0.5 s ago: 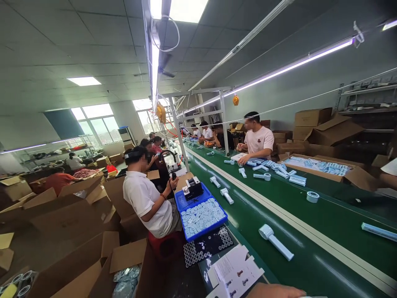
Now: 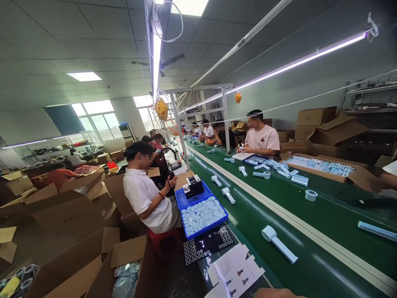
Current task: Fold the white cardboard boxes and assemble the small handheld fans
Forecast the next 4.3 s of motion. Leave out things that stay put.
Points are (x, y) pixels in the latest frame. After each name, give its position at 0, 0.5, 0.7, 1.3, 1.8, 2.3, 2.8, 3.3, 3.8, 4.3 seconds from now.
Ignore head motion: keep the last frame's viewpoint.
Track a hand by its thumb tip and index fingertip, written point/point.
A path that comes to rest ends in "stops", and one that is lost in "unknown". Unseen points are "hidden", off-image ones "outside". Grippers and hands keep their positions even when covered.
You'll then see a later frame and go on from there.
white cardboard box: hidden outside outside outside (309, 285) (307, 249) (379, 274) outside stops
white cardboard box: (234, 273) (234, 273) (234, 273) (234, 273) (234, 273) (234, 273) (233, 274) (240, 288) (235, 285) outside

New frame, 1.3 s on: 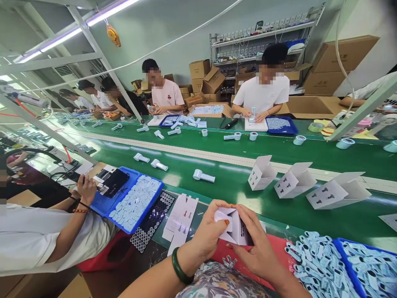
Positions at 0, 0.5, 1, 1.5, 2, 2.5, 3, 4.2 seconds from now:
white cardboard box: (231, 227) (215, 208) (213, 177) (239, 164) (250, 168) stops
white cardboard box: (181, 221) (181, 221) (181, 221) (184, 224) (191, 226) (184, 233) (219, 242) (241, 230)
left hand: (230, 225)/(227, 209) (208, 205)/(214, 189) (200, 182)/(201, 181) (185, 214)/(178, 201) (182, 217)/(178, 207) (180, 209)/(187, 204) (206, 257)/(216, 224) (240, 250)/(252, 228)
right hand: (231, 239)/(236, 209) (219, 225)/(227, 198) (211, 196)/(214, 189) (235, 174)/(249, 170) (209, 199)/(213, 197) (204, 226)/(203, 226) (229, 230)/(225, 232) (255, 228)/(248, 222)

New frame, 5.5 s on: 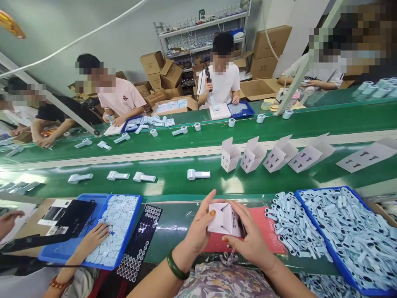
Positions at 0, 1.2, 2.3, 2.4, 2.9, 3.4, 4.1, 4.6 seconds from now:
white cardboard box: (225, 219) (191, 146) (216, 148) stops
light blue handheld fan: (198, 175) (198, 175) (219, 192) (232, 212) (239, 227) (242, 227) (243, 234) (240, 235)
light blue fan handle cover: hidden hidden (267, 213) (269, 212) (243, 228) (245, 228) (245, 235) (242, 235)
left hand: (214, 213)/(214, 193) (182, 186)/(184, 186) (219, 195)/(219, 190) (228, 212)/(230, 205) (250, 232)/(247, 220) (248, 226)/(249, 226) (248, 233)/(251, 229) (246, 234)/(249, 227)
right hand: (224, 233)/(229, 203) (196, 160)/(206, 153) (273, 214)/(272, 211) (275, 215)/(272, 210) (256, 225)/(251, 224) (253, 223)/(252, 222) (254, 233)/(248, 225) (255, 235)/(247, 225)

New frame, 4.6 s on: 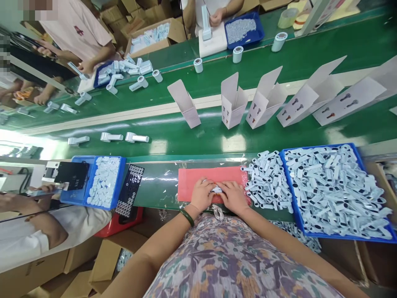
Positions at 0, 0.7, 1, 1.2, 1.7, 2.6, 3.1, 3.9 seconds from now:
light blue handheld fan: (215, 190) (187, 145) (184, 138) (190, 131) stops
light blue handheld fan: (137, 138) (137, 138) (137, 138) (137, 138) (158, 154) (206, 189) (209, 193) (209, 194)
light blue fan handle cover: (218, 190) (189, 149) (186, 142) (192, 137) stops
light blue fan handle cover: hidden (241, 171) (219, 179) (217, 181) (220, 183) (209, 190) (213, 192) (212, 193)
left hand: (213, 192)/(218, 186) (181, 139)/(185, 140) (175, 131)/(183, 127) (157, 133)/(157, 123) unknown
right hand: (221, 192)/(217, 184) (247, 172)/(241, 168) (222, 181)/(219, 178) (217, 183)/(217, 179) (220, 185)/(222, 184) (213, 191)/(213, 191) (215, 194)/(211, 186) (215, 196)/(210, 188)

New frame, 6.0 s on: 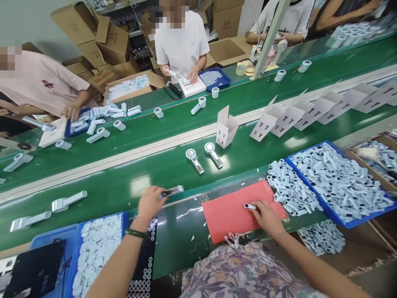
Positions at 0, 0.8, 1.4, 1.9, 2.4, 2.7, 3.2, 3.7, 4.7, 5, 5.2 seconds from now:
light blue handheld fan: (169, 192) (238, 218) (240, 220) (241, 221) (212, 198) (191, 170) (197, 165) stops
light blue handheld fan: (68, 201) (68, 201) (68, 201) (68, 201) (68, 201) (68, 201) (68, 201) (86, 194) (239, 221) (234, 223) (234, 222)
light blue fan handle cover: (250, 206) (243, 215) (246, 215) (246, 219) hidden hidden hidden hidden hidden hidden hidden
light blue fan handle cover: hidden hidden hidden hidden (281, 195) (273, 201) (256, 201) (239, 202) (253, 206) (236, 217) (235, 217)
left hand: (179, 199)/(176, 193) (245, 219)/(243, 213) (244, 223)/(244, 220) (244, 222)/(245, 217) (206, 196)/(211, 194) (186, 170)/(192, 167) (110, 203)/(109, 190) (98, 194)/(101, 191) (234, 223)/(228, 215) (234, 222)/(231, 213) (235, 221)/(235, 214)
right hand: (252, 208)/(250, 205) (248, 217)/(245, 216) (249, 218)/(242, 212) (249, 219)/(240, 213) (287, 200)/(276, 198) (274, 203)/(270, 201) unknown

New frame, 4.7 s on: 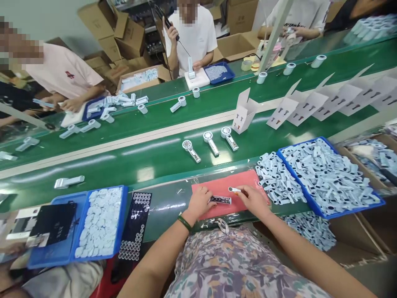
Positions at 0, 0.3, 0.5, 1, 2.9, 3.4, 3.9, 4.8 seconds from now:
light blue handheld fan: (218, 199) (213, 200) (212, 200) (214, 201) (189, 155) stops
light blue handheld fan: (69, 182) (69, 182) (69, 182) (69, 182) (69, 182) (91, 171) (193, 191) (219, 201)
light blue fan handle cover: (234, 190) (218, 198) (217, 198) (220, 198) hidden hidden hidden hidden
right hand: (238, 192)/(235, 190) (222, 198)/(221, 198) (220, 198)/(220, 199) (221, 200)/(218, 195) unknown

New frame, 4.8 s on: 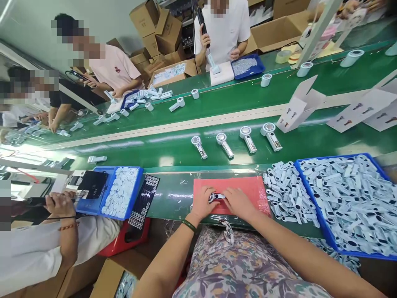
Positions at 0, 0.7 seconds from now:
left hand: (217, 202)/(217, 190) (219, 202)/(219, 198)

